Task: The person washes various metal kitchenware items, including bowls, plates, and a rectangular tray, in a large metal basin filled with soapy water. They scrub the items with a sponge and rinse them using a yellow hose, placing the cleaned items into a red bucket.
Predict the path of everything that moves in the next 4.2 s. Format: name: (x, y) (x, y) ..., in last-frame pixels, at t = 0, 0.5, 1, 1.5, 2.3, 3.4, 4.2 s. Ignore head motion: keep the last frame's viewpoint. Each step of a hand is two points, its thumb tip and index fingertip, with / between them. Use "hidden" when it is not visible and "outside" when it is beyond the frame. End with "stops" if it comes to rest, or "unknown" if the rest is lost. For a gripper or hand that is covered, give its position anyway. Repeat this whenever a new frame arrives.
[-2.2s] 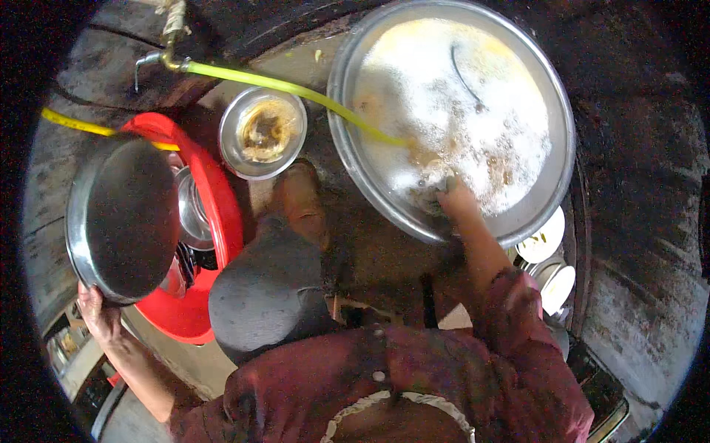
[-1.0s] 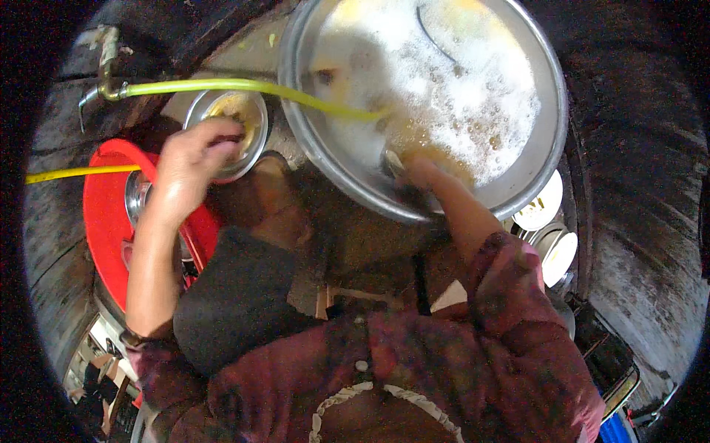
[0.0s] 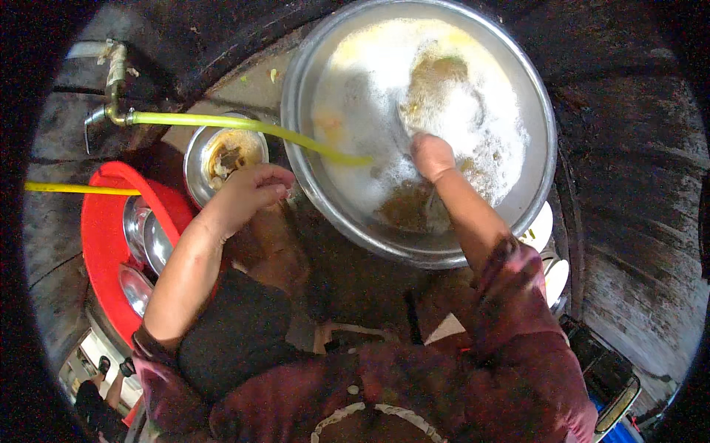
deep steel bowl: (442, 113) (367, 141) (332, 136) (326, 133) (355, 150) (357, 163) (378, 173)
grey dishcloth: (437, 210) (447, 201) (453, 194) (458, 189) (380, 110) (353, 184) (435, 205)
left hand: (285, 191)/(291, 179) (315, 161)/(336, 170) (305, 171)/(311, 162) (298, 169)/(302, 154) (320, 183)/(330, 172) (324, 190)/(328, 166) (331, 220)/(343, 199)
right hand: (420, 144)/(420, 144) (356, 187)/(356, 183) (445, 199)/(466, 184) (474, 177)/(477, 175) (388, 130)/(405, 102) (378, 196)/(363, 183) (422, 185)/(420, 188)

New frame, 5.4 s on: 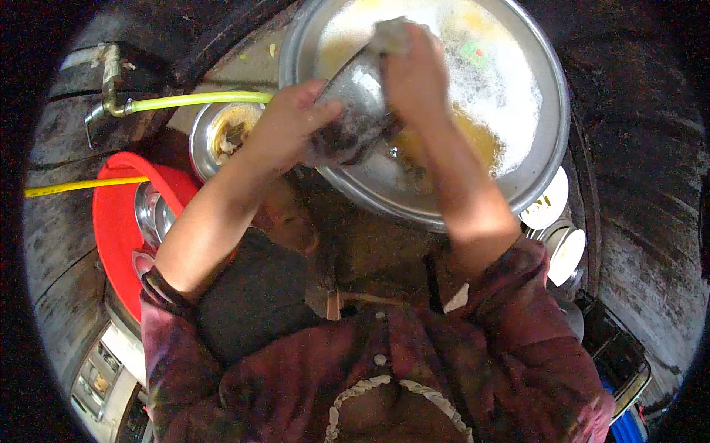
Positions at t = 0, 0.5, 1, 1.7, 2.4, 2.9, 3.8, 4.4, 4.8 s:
deep steel bowl: (355, 105) (340, 66) (413, 101) (147, 346) (201, 364) (207, 366) hidden hidden hidden
grey dishcloth: (392, 37) (390, 115) (438, 134) (436, 179) (465, 189) (461, 197) (446, 169) (438, 155) (430, 151)
left hand: (341, 104)/(351, 95) (299, 65)/(314, 60) (370, 143)/(370, 129) (148, 356)/(142, 345) (207, 373)/(203, 371) (164, 351)/(157, 348) (297, 170)/(305, 155) (293, 149)/(298, 139) (305, 154)/(314, 133)
right hand: (388, 51)/(389, 34) (400, 97)/(393, 90) (487, 102)/(466, 93) (433, 151)/(434, 146) (469, 150)/(463, 147) (468, 169)/(471, 161) (443, 147)/(447, 139) (441, 134)/(444, 137) (436, 144)/(436, 144)

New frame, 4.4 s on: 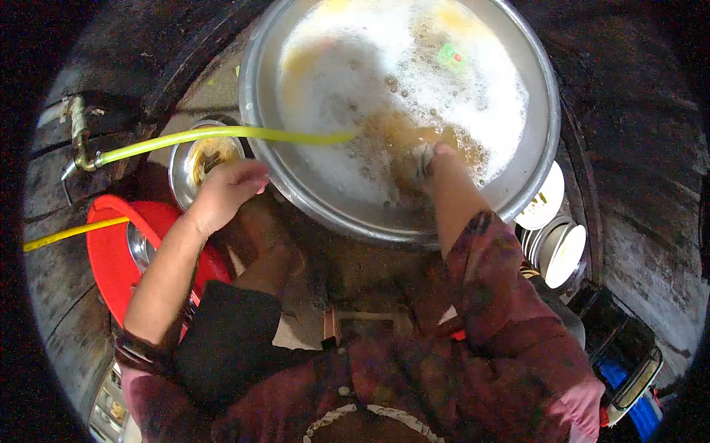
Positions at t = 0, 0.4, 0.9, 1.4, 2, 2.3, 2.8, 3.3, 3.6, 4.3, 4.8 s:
grey dishcloth: (423, 162) (414, 159) (411, 172) (411, 189) (411, 209) (413, 217) (417, 229) (424, 217) (427, 215) hidden hidden
rectangular steel tray: hidden hidden hidden hidden hidden hidden hidden hidden (387, 187) (395, 156) (350, 132)
left hand: (262, 182)/(267, 170) (275, 185)/(282, 162) (357, 226)/(356, 211) (352, 192)/(343, 181) (373, 237)/(367, 226) (363, 256)/(360, 244) (356, 209)/(351, 208) (370, 193)/(360, 187) (373, 195)/(362, 187) (355, 189)/(354, 187) (322, 153)/(321, 150)
right hand: (425, 139)/(428, 142) (421, 150)/(421, 149) (428, 128)/(427, 121) (418, 169)/(419, 168) (426, 205)/(419, 184) (418, 218)/(418, 202) (425, 201)/(431, 192) (431, 181)/(436, 183) (430, 187)/(432, 185) (458, 172)/(457, 172) (425, 197)/(426, 188)

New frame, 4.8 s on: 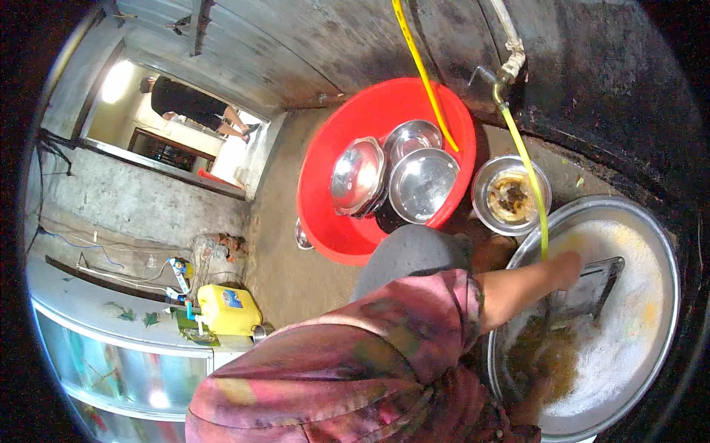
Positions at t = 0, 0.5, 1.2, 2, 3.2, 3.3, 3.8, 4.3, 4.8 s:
grey dishcloth: hidden (596, 331) (588, 310) (563, 393) (603, 340) (605, 342) (570, 335) (560, 354) (560, 354)
rectangular steel tray: (586, 291) (590, 289) (603, 319) (561, 340) (596, 325) (599, 319) (613, 295) (428, 127) (412, 166)
left hand: (567, 279)/(568, 277) (567, 283)/(568, 279) (569, 304)/(578, 297) (548, 312)/(578, 303) (586, 303)/(598, 297) (589, 291)/(596, 284) (605, 265)/(609, 261) (380, 108)/(388, 100) (403, 160)/(401, 158)
right hand: (539, 368)/(546, 365) (596, 330)/(605, 319) (578, 309)/(588, 303) (574, 372)/(568, 371) (609, 333)/(611, 331) (599, 339)/(603, 336) (560, 343)/(574, 333) (591, 370)/(593, 383) (570, 351)/(570, 352)

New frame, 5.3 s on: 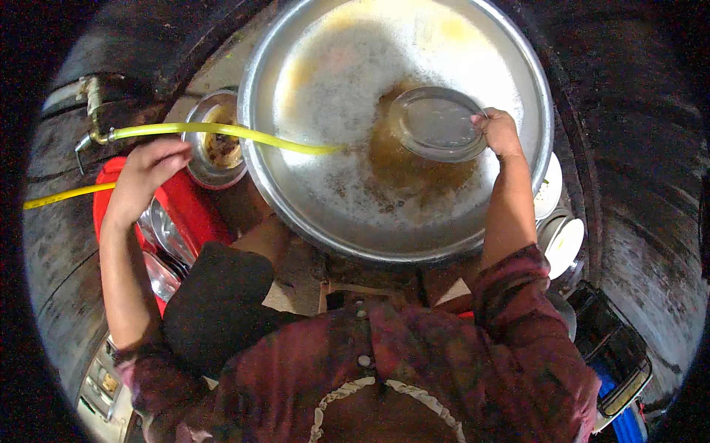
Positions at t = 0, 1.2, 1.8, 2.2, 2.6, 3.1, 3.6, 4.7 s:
grey dishcloth: hidden hidden (411, 186) (377, 160) (411, 126) (443, 186) (426, 160) hidden
oval steel plate: (439, 124) (385, 131) (356, 104) (356, 115) (389, 139) (404, 169) (389, 154) (129, 265)
oval steel plate: hidden hidden (403, 83) (403, 83) (403, 83) (403, 83) (403, 83) (381, 85)
left hand: (182, 158)/(189, 147) (336, 127)/(334, 135) (322, 122)/(323, 121) (330, 132)/(332, 126) (362, 153)/(370, 143) (378, 191)/(382, 159) (364, 157)/(369, 158) (108, 291)/(107, 279)
right hand: (472, 119)/(476, 122) (445, 118)/(449, 118) (407, 194)/(409, 188) (386, 168)/(383, 160) (412, 128)/(418, 121) (431, 163)/(430, 168) (429, 162)/(431, 157) (382, 131)/(378, 114)

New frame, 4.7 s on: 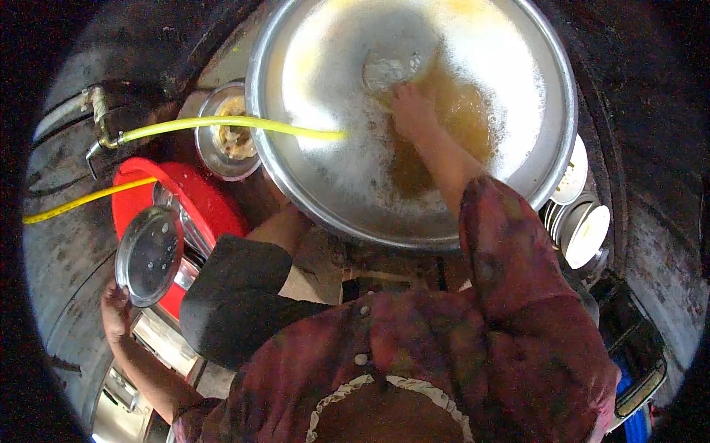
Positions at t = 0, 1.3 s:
oval steel plate: (150, 255) (181, 224)
oval steel plate: (397, 64) (424, 126)
left hand: (128, 281)/(127, 270) (393, 137)/(395, 136)
right hand: (403, 112)/(398, 94) (456, 137)/(456, 134)

